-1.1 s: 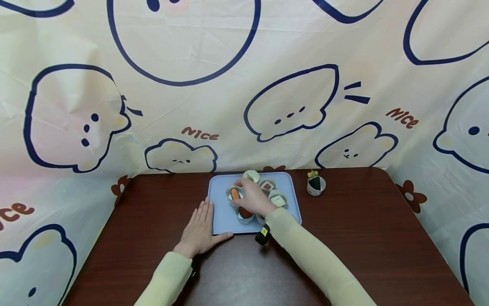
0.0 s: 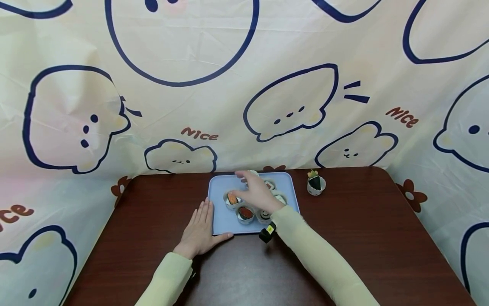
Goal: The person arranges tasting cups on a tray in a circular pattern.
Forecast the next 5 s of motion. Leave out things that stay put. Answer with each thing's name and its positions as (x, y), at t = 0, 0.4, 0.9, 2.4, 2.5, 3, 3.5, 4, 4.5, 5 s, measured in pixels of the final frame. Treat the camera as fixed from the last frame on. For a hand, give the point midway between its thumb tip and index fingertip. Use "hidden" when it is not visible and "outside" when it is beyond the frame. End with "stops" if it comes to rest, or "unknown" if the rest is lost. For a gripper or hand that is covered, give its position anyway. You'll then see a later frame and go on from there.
right hand: (228, 182) (240, 167) (251, 159) (292, 162) (294, 162) (307, 166) (317, 173) (315, 179) (310, 177) (310, 179)

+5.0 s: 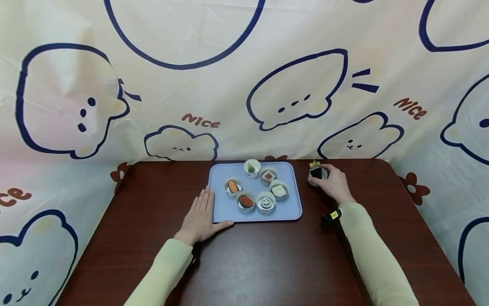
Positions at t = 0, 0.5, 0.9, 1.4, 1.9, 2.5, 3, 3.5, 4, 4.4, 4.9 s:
small cup with seaweed hand roll: (317, 173) (316, 173) (315, 173) (314, 171) (310, 169) (303, 166) (294, 163) (280, 163) (263, 164) (250, 162) (238, 161)
right hand: (312, 171) (312, 171) (311, 171) (310, 169) (305, 167) (297, 163) (286, 161) (272, 162) (254, 162) (242, 160) (230, 161)

